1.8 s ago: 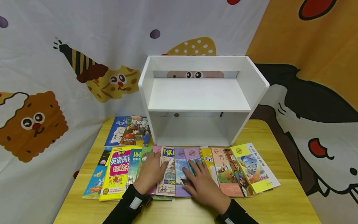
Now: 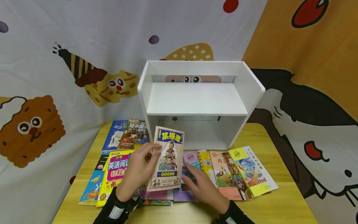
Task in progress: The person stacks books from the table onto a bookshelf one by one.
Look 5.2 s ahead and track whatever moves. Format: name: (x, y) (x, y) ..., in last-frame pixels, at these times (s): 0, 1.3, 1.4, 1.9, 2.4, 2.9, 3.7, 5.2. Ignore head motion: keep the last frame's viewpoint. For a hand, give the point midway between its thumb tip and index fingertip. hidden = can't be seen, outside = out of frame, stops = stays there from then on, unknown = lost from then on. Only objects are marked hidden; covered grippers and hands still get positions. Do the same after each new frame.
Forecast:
beige book with blue and yellow title: (167, 159) (183, 142) (184, 142) (194, 131) (197, 121) (198, 116) (197, 110) (197, 99)
left hand: (162, 150) (164, 138) (164, 137) (169, 134) (173, 125) (176, 124) (176, 118) (176, 108)
right hand: (185, 172) (215, 146) (213, 149) (225, 136) (223, 128) (223, 125) (222, 121) (220, 108)

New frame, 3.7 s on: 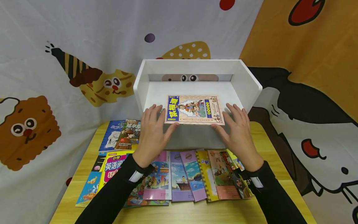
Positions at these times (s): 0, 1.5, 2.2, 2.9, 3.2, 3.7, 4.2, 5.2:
beige book with blue and yellow title: (194, 110) (195, 99) stops
yellow and white book: (235, 161) (235, 161) (235, 161) (235, 161) (235, 161) (250, 169) (249, 166) (202, 162)
left hand: (173, 118) (173, 107) (173, 107) (164, 138) (161, 153) (160, 160) (160, 159) (191, 152)
right hand: (219, 120) (218, 107) (220, 106) (245, 135) (260, 148) (254, 163) (257, 157) (213, 154)

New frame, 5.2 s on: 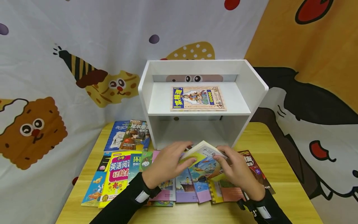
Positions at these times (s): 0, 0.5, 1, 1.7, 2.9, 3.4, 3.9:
yellow and white book: (206, 162) (200, 157) (197, 145) (207, 140) (204, 126) (203, 115) (204, 114)
left hand: (195, 153) (193, 152) (179, 140) (179, 137) (179, 131) (181, 118) (183, 120)
right hand: (217, 155) (214, 151) (222, 149) (232, 145) (229, 134) (225, 119) (227, 119)

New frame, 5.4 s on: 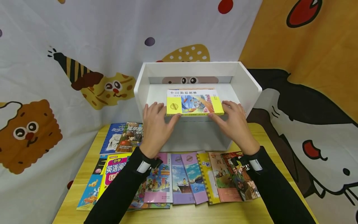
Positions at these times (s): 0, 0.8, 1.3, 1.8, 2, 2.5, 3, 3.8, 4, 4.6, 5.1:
blue and black rabbit book: (93, 182) (93, 182) (93, 182) (93, 182) (93, 182) (93, 182) (93, 182) (93, 182) (93, 182) (93, 182) (100, 175)
left hand: (176, 113) (174, 110) (174, 109) (174, 110) (174, 110) (170, 116) (171, 130) (160, 154) (151, 155) (117, 159) (97, 172)
right hand: (217, 111) (216, 107) (216, 107) (217, 106) (217, 107) (229, 115) (226, 133) (222, 153) (224, 158) (225, 160) (224, 161)

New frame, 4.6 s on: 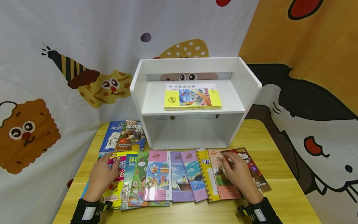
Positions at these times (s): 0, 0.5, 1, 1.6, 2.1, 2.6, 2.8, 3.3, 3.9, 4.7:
blue and black rabbit book: (87, 189) (97, 175) (96, 177) (92, 173) (87, 171) (113, 156) (136, 155) (163, 155) (177, 165) (176, 149)
left hand: (116, 158) (96, 171) (95, 176) (88, 170) (74, 166) (98, 153) (124, 150) (152, 148) (156, 146) (153, 140)
right hand: (224, 158) (224, 159) (222, 160) (221, 160) (219, 161) (210, 160) (196, 157) (191, 152) (199, 154) (212, 149)

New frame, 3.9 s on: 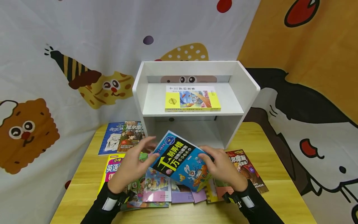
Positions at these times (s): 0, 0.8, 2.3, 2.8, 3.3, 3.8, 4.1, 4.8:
blue and black rabbit book: (182, 161) (181, 149) (188, 147) (189, 146) (188, 141) (189, 137) stops
left hand: (157, 146) (154, 140) (172, 151) (171, 155) (170, 156) (172, 153) (172, 152) (172, 150)
right hand: (199, 154) (211, 150) (210, 150) (209, 154) (208, 150) (208, 145) stops

